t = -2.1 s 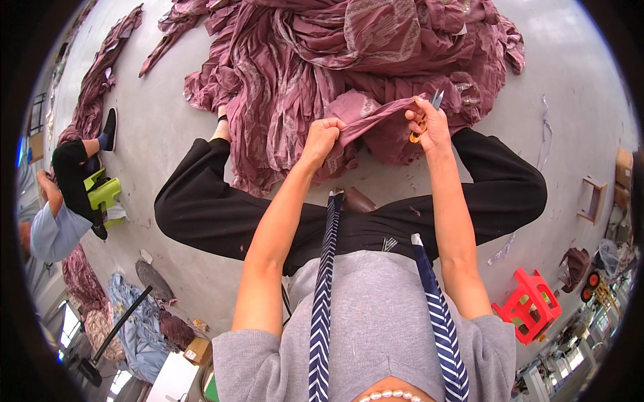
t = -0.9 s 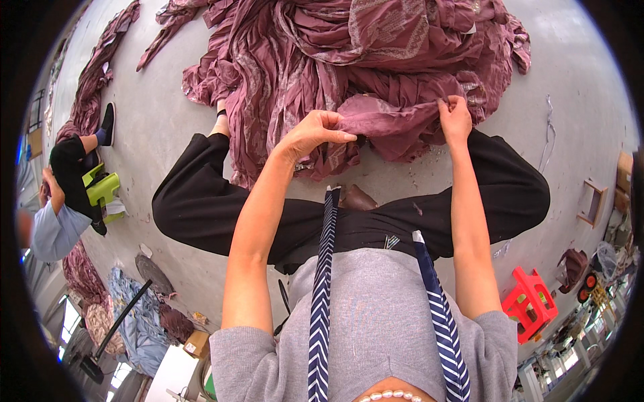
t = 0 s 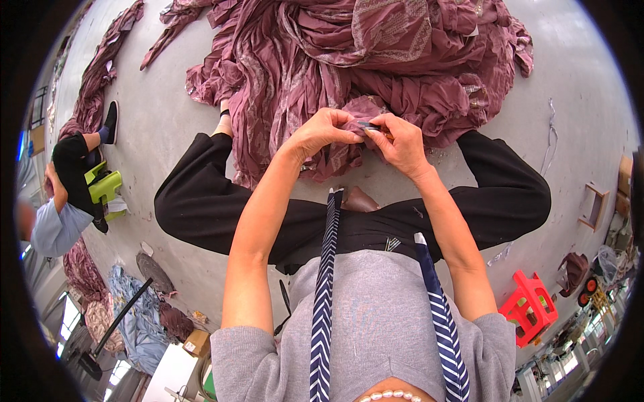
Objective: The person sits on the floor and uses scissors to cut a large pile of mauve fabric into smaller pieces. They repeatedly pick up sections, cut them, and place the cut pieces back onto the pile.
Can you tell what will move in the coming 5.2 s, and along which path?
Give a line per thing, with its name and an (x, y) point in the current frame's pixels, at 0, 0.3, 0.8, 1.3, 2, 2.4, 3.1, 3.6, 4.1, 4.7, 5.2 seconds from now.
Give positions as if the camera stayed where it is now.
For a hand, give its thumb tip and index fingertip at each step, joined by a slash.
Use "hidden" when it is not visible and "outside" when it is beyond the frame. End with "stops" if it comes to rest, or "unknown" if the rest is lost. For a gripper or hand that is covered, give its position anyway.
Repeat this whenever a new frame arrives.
orange-handled thread snips: (374, 129) (376, 128) (433, 116) (383, 120) (384, 138) (373, 131) (401, 119) (381, 133) (379, 132) (375, 131) (378, 141)
left hand: (358, 140)/(362, 131) (357, 140)/(361, 130) (353, 142)/(353, 134) (348, 132)/(346, 126) (354, 120)/(344, 117) (363, 129)/(357, 112) (355, 132)/(362, 116) (357, 128)/(361, 114) (354, 127)/(359, 114) (357, 126)/(360, 113) (363, 129)/(365, 117)
right hand: (370, 132)/(376, 123) (372, 129)/(380, 120) (411, 111)/(411, 116) (377, 125)/(375, 112) (374, 138)/(377, 125) (357, 135)/(356, 129) (383, 112)/(384, 115) (374, 134)/(380, 131) (372, 132)/(380, 130) (368, 133)/(378, 128) (366, 146)/(370, 121)

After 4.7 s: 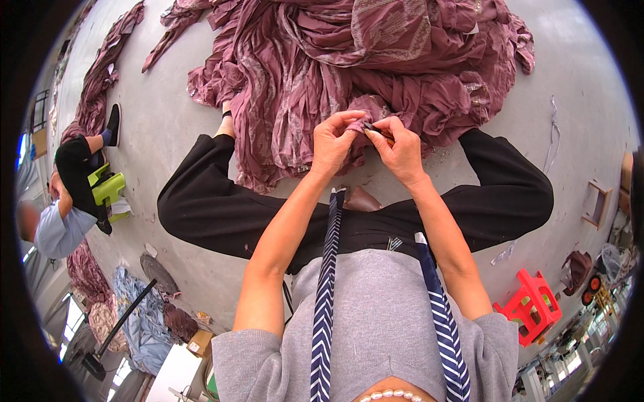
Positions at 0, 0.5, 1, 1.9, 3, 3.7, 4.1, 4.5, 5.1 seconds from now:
orange-handled thread snips: (376, 131) (379, 140) (457, 116) hidden (359, 156) (322, 87) (359, 142) (346, 127) (291, 43)
mauve patterned fabric: (364, 100) (365, 99) (369, 89) (364, 95) (323, 85) (309, 86) (308, 95) (303, 93) (279, 88)
left hand: (358, 125)/(361, 113) (364, 129)/(366, 116) (313, 132)/(313, 127) (317, 152)/(318, 148) (288, 135)/(284, 135) (330, 141)/(318, 121) (263, 100)/(269, 97) (257, 97)/(267, 89) (309, 116)/(276, 90)
right hand: (369, 132)/(379, 127) (368, 146)/(371, 121) (451, 110)/(458, 110) (428, 120)/(430, 115) (344, 139)/(349, 142) (308, 62)/(308, 67) (341, 122)/(341, 127) (330, 109)/(333, 116) (266, 39)/(271, 45)

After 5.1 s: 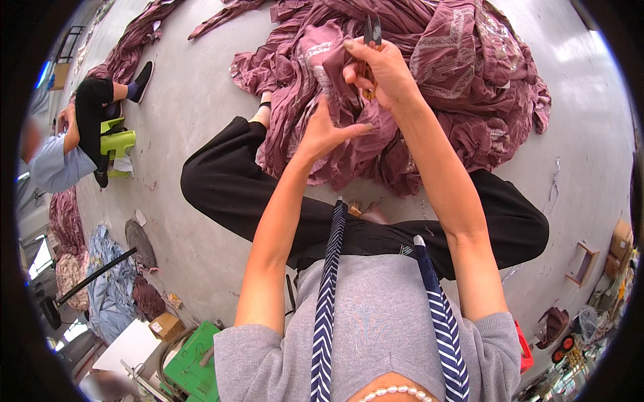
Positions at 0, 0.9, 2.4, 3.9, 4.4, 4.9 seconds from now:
orange-handled thread snips: (371, 55) (356, 144) (376, 162) (384, 147) (435, 107) (470, 121)
mauve patterned fabric: (342, 90) (352, 103) (357, 108) (361, 105) (374, 104) (393, 105)
left hand: (356, 124)/(330, 93) (334, 130)/(342, 135) (335, 141)/(343, 138) (355, 121)/(354, 132) (342, 149)/(340, 138) (328, 132)/(334, 123)
right hand: (353, 45)/(354, 51) (346, 149)/(347, 150) (371, 161)/(377, 156) (372, 145)/(370, 146) (428, 89)/(431, 96) (471, 98)/(473, 108)

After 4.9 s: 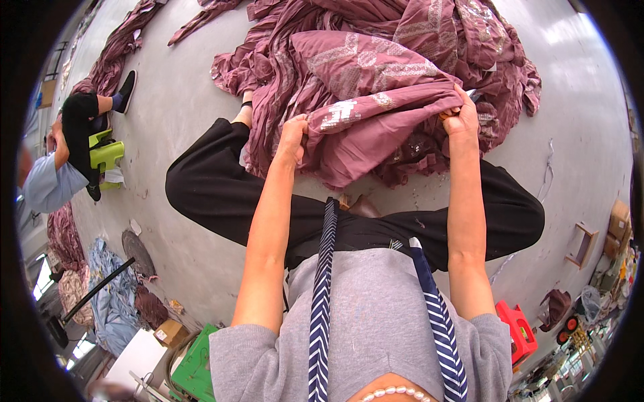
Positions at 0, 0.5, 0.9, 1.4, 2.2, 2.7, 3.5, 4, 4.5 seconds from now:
orange-handled thread snips: (456, 107) (463, 104) (402, 80) (438, 87) (365, 129) (383, 143) (386, 150) (359, 148) (379, 128)
mauve patterned fabric: (374, 95) (375, 95) (356, 84) (367, 88) (363, 88) stops
left hand: (310, 127)/(316, 118) (321, 135)/(309, 115) (367, 147)/(346, 124) (328, 126)/(339, 120) (320, 115)/(332, 111) (344, 138)/(365, 113) (340, 133)/(331, 131) (343, 137)/(333, 132) (343, 140)/(333, 138)
right hand: (457, 83)/(458, 93) (463, 77)/(466, 88) (400, 47)/(398, 52) (436, 67)/(431, 68) (351, 136)/(353, 134) (367, 142)/(365, 143) (370, 146)/(369, 145) (351, 151)/(352, 132) (363, 128)/(363, 133)

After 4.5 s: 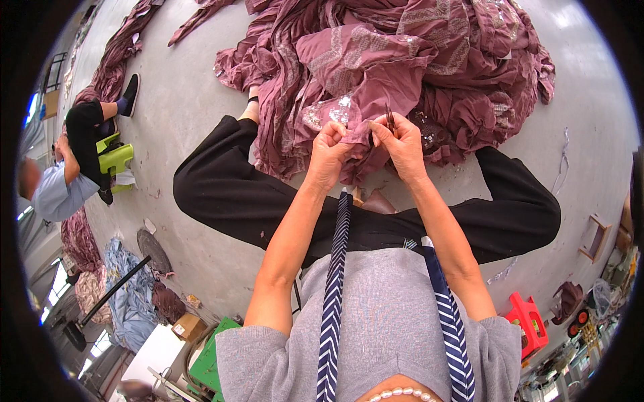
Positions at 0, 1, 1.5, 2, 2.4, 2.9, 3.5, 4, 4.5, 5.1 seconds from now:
orange-handled thread snips: (390, 123) (345, 88) (511, 107) (508, 128) (413, 124) hidden hidden hidden hidden (506, 110)
mauve patterned fabric: (367, 80) (371, 59) (384, 64) (386, 75) (362, 78) (367, 81) (381, 84) (383, 66) (371, 58) (364, 52)
left hand: (352, 136)/(342, 134) (326, 125)/(319, 116) (446, 165)/(455, 151) (323, 121)/(302, 103) (330, 101)/(331, 106) (356, 130)/(352, 119) (287, 114)/(279, 112) (374, 107)/(373, 93) (309, 84)/(298, 75) (280, 75)/(282, 74)
right hand: (374, 124)/(373, 129) (360, 93)/(349, 67) (504, 105)/(502, 100) (504, 129)/(502, 124) (399, 127)/(401, 122) (403, 104)/(399, 103) (506, 80)/(497, 70) (498, 87)/(488, 77) (510, 101)/(501, 92) (504, 100)/(501, 95)

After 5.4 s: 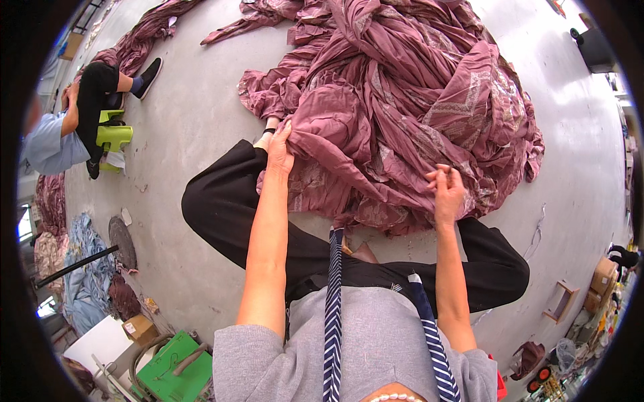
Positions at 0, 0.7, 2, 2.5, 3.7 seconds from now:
orange-handled thread snips: (446, 180) (375, 149) (449, 180) (382, 201) (375, 190)
mauve patterned fabric: (377, 126) (352, 128) (385, 160) (378, 154) (373, 149)
left hand: (288, 124)/(291, 118) (284, 142)/(273, 138) (344, 187)/(349, 194) (335, 180)/(347, 182) (338, 179)/(350, 178)
right hand: (440, 169)/(437, 166) (366, 149)/(368, 147) (437, 176)/(435, 173) (379, 204)/(389, 194) (368, 194)/(380, 184)

